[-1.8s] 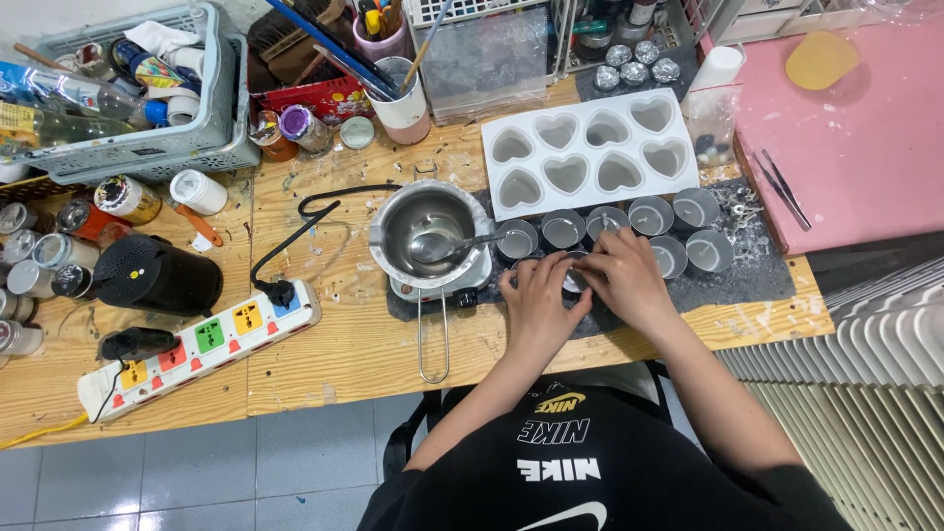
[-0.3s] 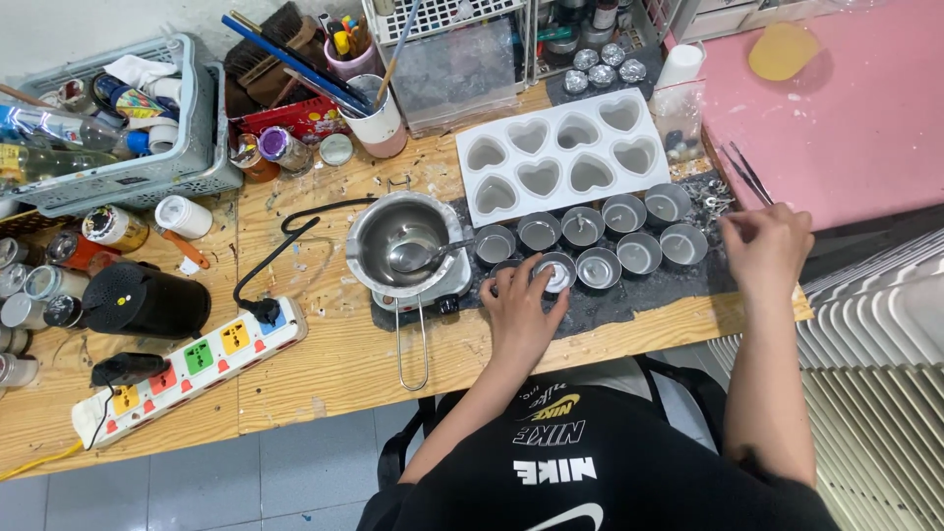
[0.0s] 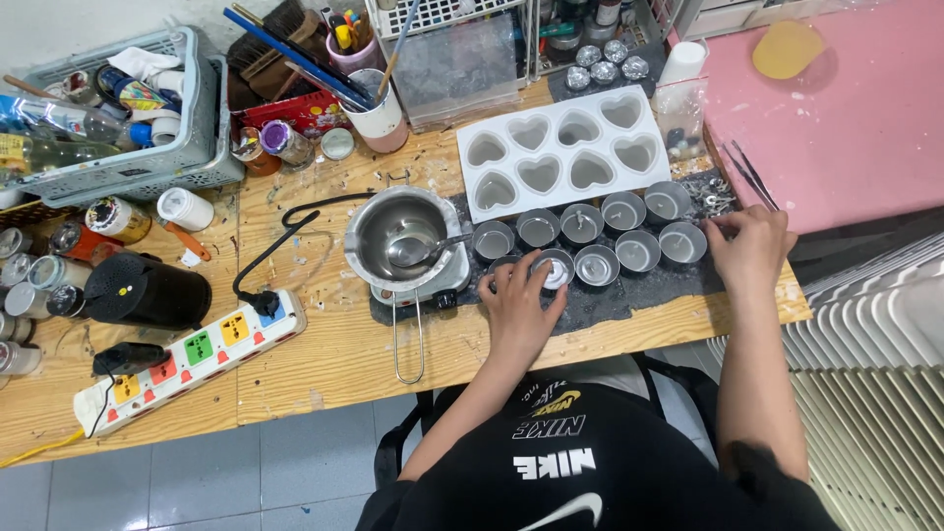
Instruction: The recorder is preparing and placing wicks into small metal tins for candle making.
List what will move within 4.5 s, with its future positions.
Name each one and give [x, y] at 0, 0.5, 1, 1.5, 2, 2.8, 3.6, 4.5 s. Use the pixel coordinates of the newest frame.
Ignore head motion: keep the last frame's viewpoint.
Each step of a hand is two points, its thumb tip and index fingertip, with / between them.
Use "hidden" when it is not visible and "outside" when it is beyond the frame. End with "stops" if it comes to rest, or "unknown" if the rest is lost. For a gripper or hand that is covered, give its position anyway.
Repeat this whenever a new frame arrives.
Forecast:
white wick with metal tab: hidden hidden hidden hidden [733, 223] [659, 265] [624, 250] [602, 235]
left hand: [564, 292]/[547, 268] [566, 293]/[548, 268] [577, 286]/[566, 266] [595, 267]/[586, 264] [598, 254]/[589, 245] [645, 273]/[650, 256] [615, 250]/[617, 254] [594, 239]/[600, 232]
right hand: [705, 226]/[714, 227] [705, 229]/[719, 229] [721, 227]/[733, 233] [719, 233]/[732, 237] [738, 230]/[744, 222] [665, 269]/[673, 265] [630, 257]/[638, 255] [595, 265]/[606, 244]

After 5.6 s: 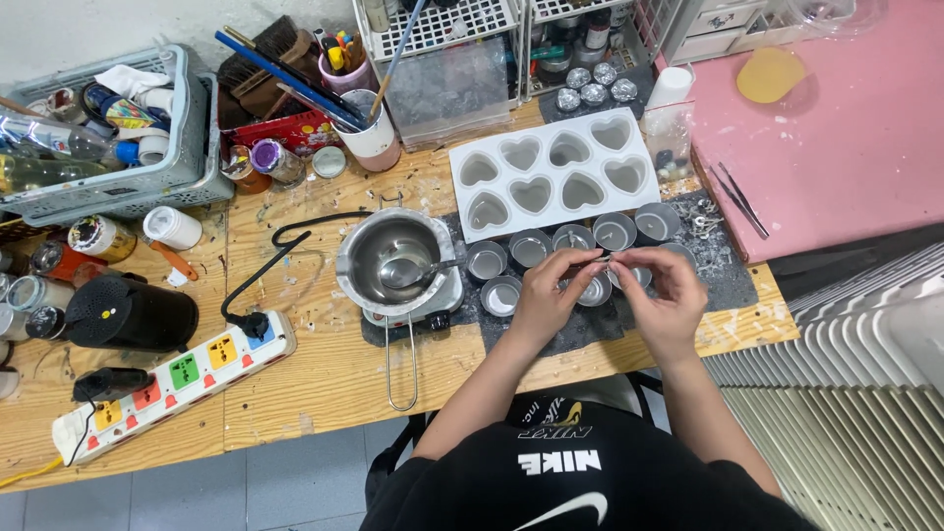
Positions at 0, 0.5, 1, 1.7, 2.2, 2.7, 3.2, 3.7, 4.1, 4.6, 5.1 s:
white wick with metal tab: [606, 258] [603, 253] [602, 258] [604, 260] [599, 261] [597, 260] [542, 253] [531, 250] hidden hidden hidden
white wick with metal tab: hidden hidden hidden [573, 297] [559, 301] [545, 305] [530, 310] [537, 347] stops
left hand: [597, 270]/[598, 252] [585, 259]/[586, 245] [587, 261]/[591, 252] [564, 254]/[584, 269] [597, 266]/[596, 255] [601, 270]/[595, 253] [526, 278]/[533, 256] [554, 323]/[561, 300] [564, 336]/[572, 314] [563, 335]/[571, 312] [556, 330]/[566, 308]
right hand: [617, 268]/[631, 253] [614, 264]/[614, 255] [613, 265]/[615, 257] [619, 264]/[620, 253] [613, 265]/[615, 259] [615, 264]/[613, 255] [557, 259]/[558, 251] [539, 253]/[542, 247] stops

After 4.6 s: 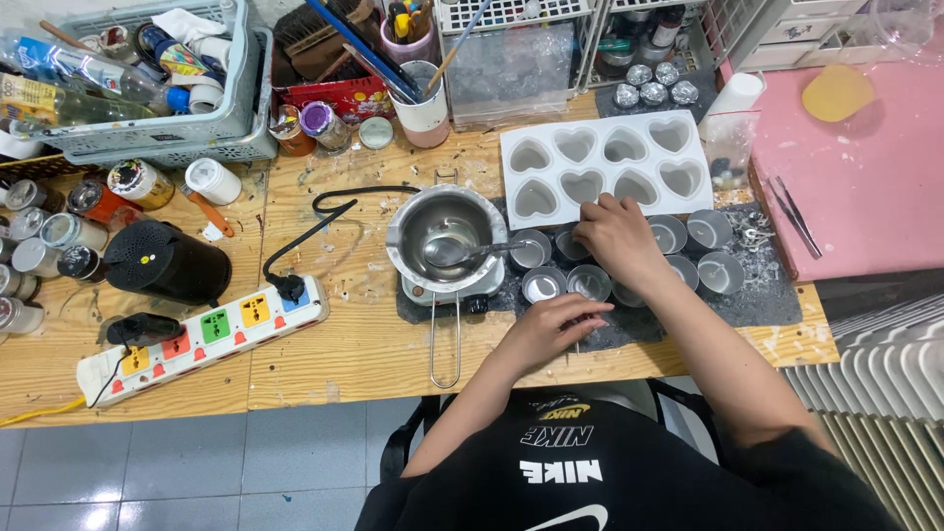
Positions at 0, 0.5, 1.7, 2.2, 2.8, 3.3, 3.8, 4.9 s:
white wick with metal tab: [577, 345] [572, 343] [586, 285] [593, 279] [591, 291] [591, 290] [584, 291] [573, 288]
left hand: [601, 328]/[612, 306] [594, 322]/[606, 302] [580, 276]/[581, 257] [580, 293]/[580, 268] [583, 297]/[585, 280] [578, 299]/[580, 284] [580, 300]/[579, 283] [569, 298]/[568, 280]
right hand: [581, 243]/[581, 239] [579, 247]/[579, 241] [594, 293]/[592, 279] [609, 282]/[607, 272] [607, 294]/[605, 284] [603, 298]/[602, 284] [597, 293]/[595, 281] [586, 293]/[586, 282]

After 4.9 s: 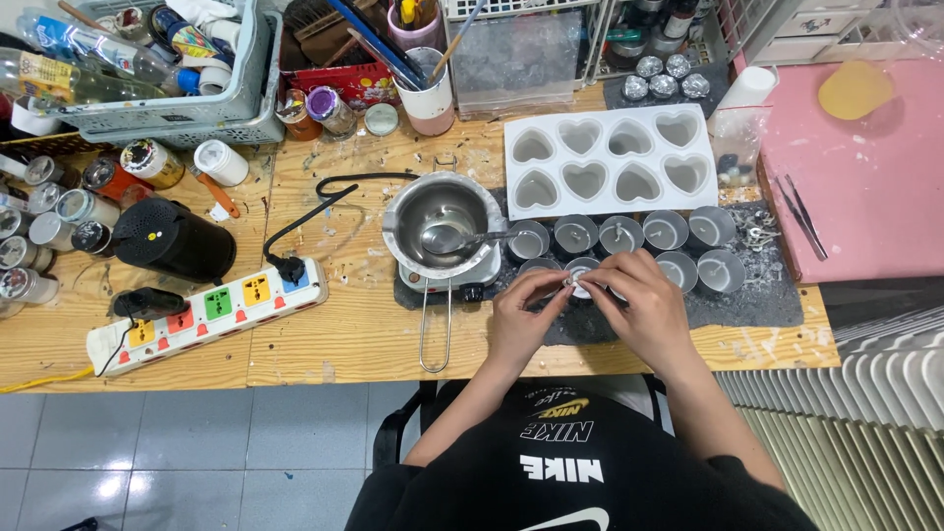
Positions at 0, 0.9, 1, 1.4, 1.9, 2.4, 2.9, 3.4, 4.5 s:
left hand: [569, 291]/[568, 274] [537, 317]/[536, 296] [537, 318]/[536, 295] [537, 317]/[536, 295] [538, 317]/[537, 295] [544, 317]/[539, 284] [554, 309]/[544, 275] [550, 307]/[539, 276] [608, 308]/[614, 299]
right hand: [586, 287]/[586, 276] [548, 284]/[548, 275] [548, 283]/[549, 276] [547, 283]/[547, 275] [545, 282]/[547, 275] [583, 264]/[578, 256] [834, 257]/[833, 257] [772, 276]/[780, 267] [640, 303]/[613, 295]

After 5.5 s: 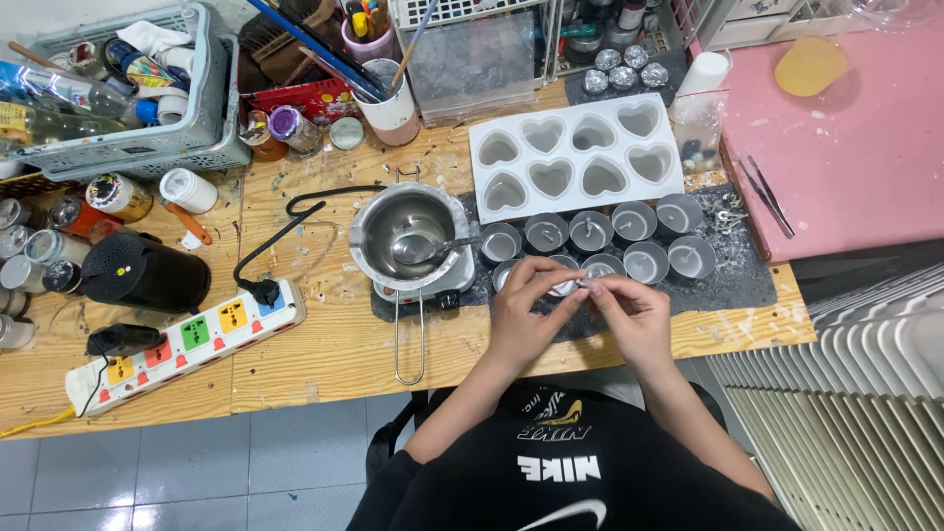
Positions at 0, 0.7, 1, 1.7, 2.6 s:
white wick with metal tab: [584, 285] [561, 280] [547, 278] [528, 256] hidden
left hand: [584, 294]/[580, 273] [556, 289]/[550, 281] [544, 291]/[539, 276] [535, 296]/[524, 276] [532, 293]/[498, 259]
right hand: [595, 292]/[587, 285] [568, 287]/[570, 278] [557, 281]/[559, 273] [540, 263]/[538, 252] [510, 249]/[513, 242]

